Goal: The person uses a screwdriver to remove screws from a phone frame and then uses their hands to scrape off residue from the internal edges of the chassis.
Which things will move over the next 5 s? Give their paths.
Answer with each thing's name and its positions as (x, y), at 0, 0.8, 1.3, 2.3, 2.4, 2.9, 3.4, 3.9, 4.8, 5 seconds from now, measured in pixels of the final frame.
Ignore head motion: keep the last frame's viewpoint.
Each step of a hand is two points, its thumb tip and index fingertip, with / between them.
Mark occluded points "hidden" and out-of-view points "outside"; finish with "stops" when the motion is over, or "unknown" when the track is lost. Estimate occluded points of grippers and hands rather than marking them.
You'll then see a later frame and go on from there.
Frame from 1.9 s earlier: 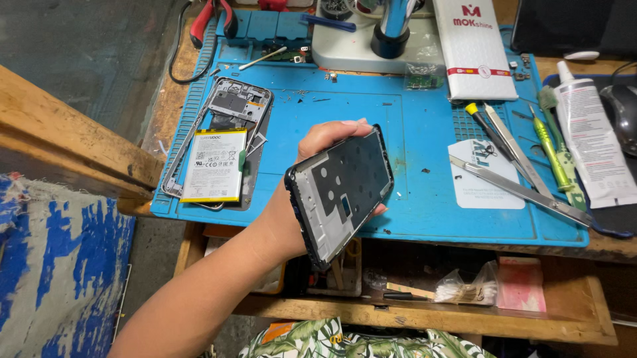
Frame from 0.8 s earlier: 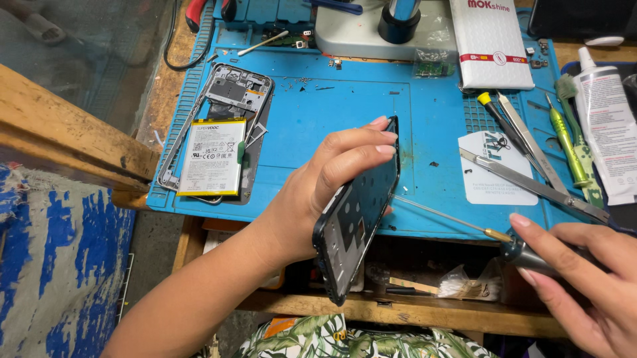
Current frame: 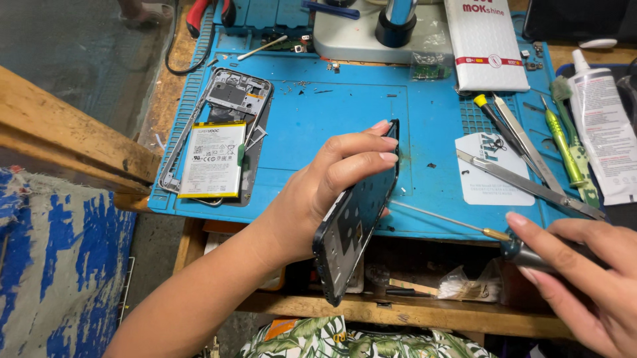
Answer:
black and silver phone midframe: (358, 215) (356, 213) (351, 209) (353, 208) (354, 207) (405, 217) (414, 222) stops
electric screwdriver-like rotary tool with long bit: (518, 249) (515, 241) (511, 248) (512, 243) (513, 234) (556, 248) (538, 275) (510, 253) (508, 244) (530, 257)
left hand: (386, 215)/(382, 165) (387, 213)/(380, 163) (387, 213)/(375, 158) (378, 215)/(374, 169) (379, 214)/(375, 170) (384, 227)/(398, 216) (398, 248)/(414, 227) (406, 245)/(421, 224) (412, 241)/(421, 225) (415, 240)/(421, 226)
right hand: (533, 269)/(515, 216) (527, 260)/(516, 210) (528, 270)/(511, 217) (532, 268)/(510, 216) (529, 257)/(509, 204) (567, 273)/(567, 217) (541, 297)/(533, 252) (525, 276)/(513, 228) (520, 264)/(507, 218) (537, 280)/(526, 234)

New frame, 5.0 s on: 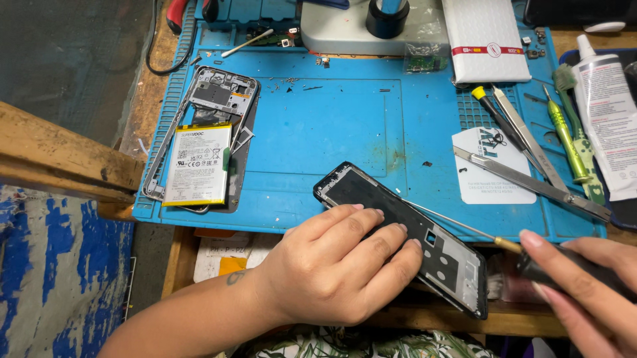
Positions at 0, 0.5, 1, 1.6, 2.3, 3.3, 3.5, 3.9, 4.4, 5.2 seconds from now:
electric screwdriver-like rotary tool with long bit: (530, 262) (513, 255) (499, 244) (479, 230) (513, 261) (507, 260) (521, 270) (515, 265) (513, 265) (500, 256)
right hand: (539, 285)/(526, 238) (528, 281)/(511, 234) (518, 268)/(492, 227) (484, 262)/(470, 202) (540, 293)/(515, 242) (533, 290)/(506, 243) (549, 300)/(523, 254) (545, 291)/(517, 251) (534, 290)/(510, 250) (523, 289)/(499, 243)

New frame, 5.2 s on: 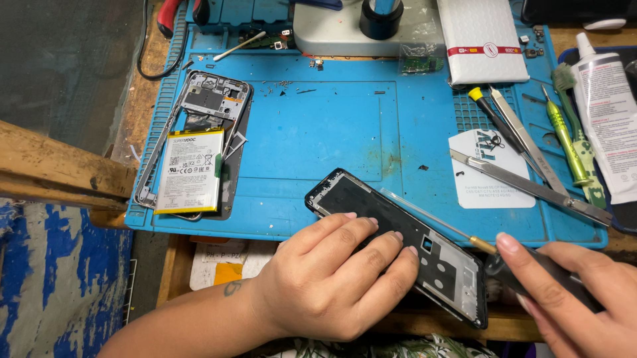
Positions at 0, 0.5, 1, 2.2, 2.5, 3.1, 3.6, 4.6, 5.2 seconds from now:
black and silver phone midframe: (399, 244) (398, 244) (397, 246) (335, 213) (332, 208) (329, 204) (328, 193) stops
electric screwdriver-like rotary tool with long bit: (503, 262) (483, 251) (462, 238) (521, 244) (487, 264) (478, 262) (481, 229) (481, 257) (476, 299)
left hand: (398, 265)/(406, 248) (398, 267)/(404, 250) (398, 270)/(403, 253) (295, 218)/(329, 215) (291, 207)/(336, 207) (324, 259)/(345, 135) (299, 239)/(323, 124) stops
right hand: (527, 295)/(501, 249) (508, 283)/(480, 233) (489, 274)/(462, 223) (544, 278)/(531, 207) (507, 293)/(482, 236) (501, 288)/(473, 237) (505, 256)/(476, 204) (504, 285)/(475, 229) (503, 324)/(471, 279)

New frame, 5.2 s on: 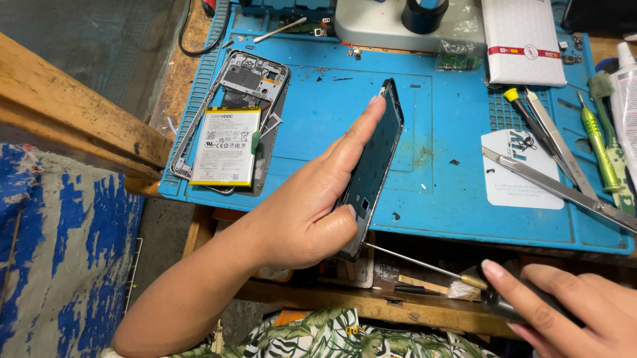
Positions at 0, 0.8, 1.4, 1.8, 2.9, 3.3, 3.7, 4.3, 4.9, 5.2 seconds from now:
electric screwdriver-like rotary tool with long bit: (495, 292) (493, 292) (508, 261) (506, 267) (505, 267) (506, 267) (510, 263) (513, 258) (516, 250) (517, 249)
left hand: (342, 211)/(374, 101) (342, 209)/(373, 102) (338, 208)/(372, 101) (337, 207)/(370, 101) (340, 195)/(369, 104) stops
right hand: (519, 320)/(493, 272) (519, 318)/(492, 275) (531, 289)/(510, 233) (529, 296)/(507, 242) (527, 296)/(509, 240) (525, 289)/(507, 238) (528, 291)/(511, 235) (531, 286)/(513, 230) (538, 278)/(521, 220) (538, 278)/(520, 220)

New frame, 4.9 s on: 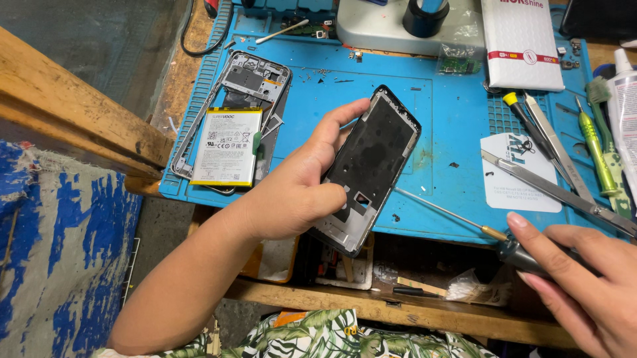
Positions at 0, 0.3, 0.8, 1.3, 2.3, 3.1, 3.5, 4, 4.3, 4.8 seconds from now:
black and silver phone midframe: (366, 171) (366, 171) (369, 170) (370, 171) (370, 172) (365, 166) (365, 152) (371, 135) stops
electric screwdriver-like rotary tool with long bit: (513, 249) (513, 248) (513, 250) (517, 246) (523, 228) (497, 293) (504, 283) (533, 271) (505, 277) (489, 277)
left hand: (340, 194)/(370, 105) (341, 196)/(369, 105) (344, 195)/(375, 103) (343, 201)/(377, 103) (342, 202)/(379, 105) (342, 182)/(374, 101) (336, 182)/(362, 85) (342, 178)/(347, 72) (339, 182)/(351, 76) (335, 180)/(350, 77)
right hand: (534, 276)/(517, 219) (534, 276)/(516, 219) (536, 279)/(517, 225) (538, 273)/(520, 218) (543, 255)/(529, 197) (519, 316)/(496, 270) (521, 309)/(504, 261) (540, 298)/(536, 243) (518, 303)/(504, 255) (507, 307)/(487, 253)

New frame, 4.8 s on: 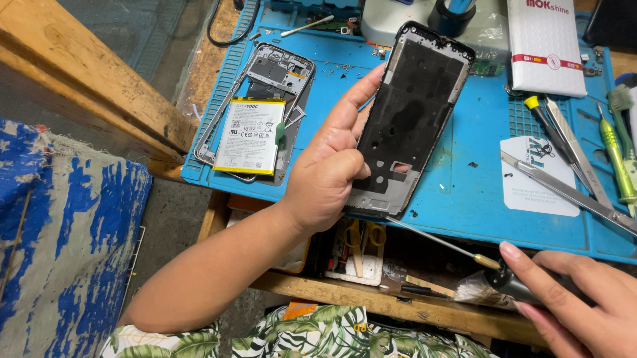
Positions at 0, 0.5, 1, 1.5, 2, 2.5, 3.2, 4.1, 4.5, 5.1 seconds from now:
black and silver phone midframe: (409, 121) (418, 128) (412, 123) (399, 153) (414, 165) stops
electric screwdriver-like rotary tool with long bit: (506, 276) (484, 271) (507, 275) (508, 280) (509, 286) (479, 303) (459, 300) (457, 313) (491, 330) (508, 332)
left hand: (365, 169)/(386, 69) (363, 176)/(393, 72) (361, 173)/(387, 67) (392, 187)/(367, 91) (442, 214)/(455, 168) (446, 204)/(470, 202) (431, 196)/(446, 198) (403, 189)/(420, 192) (437, 284)/(439, 267) (413, 301)/(400, 280)
right hand: (521, 307)/(505, 252) (507, 295)/(479, 244) (523, 304)/(508, 251) (630, 295)/outside (536, 322)/(510, 252) (502, 333)/(470, 263) (476, 325)/(455, 264) (468, 335)/(448, 274) (485, 348)/(483, 289) (504, 353)/(500, 299)

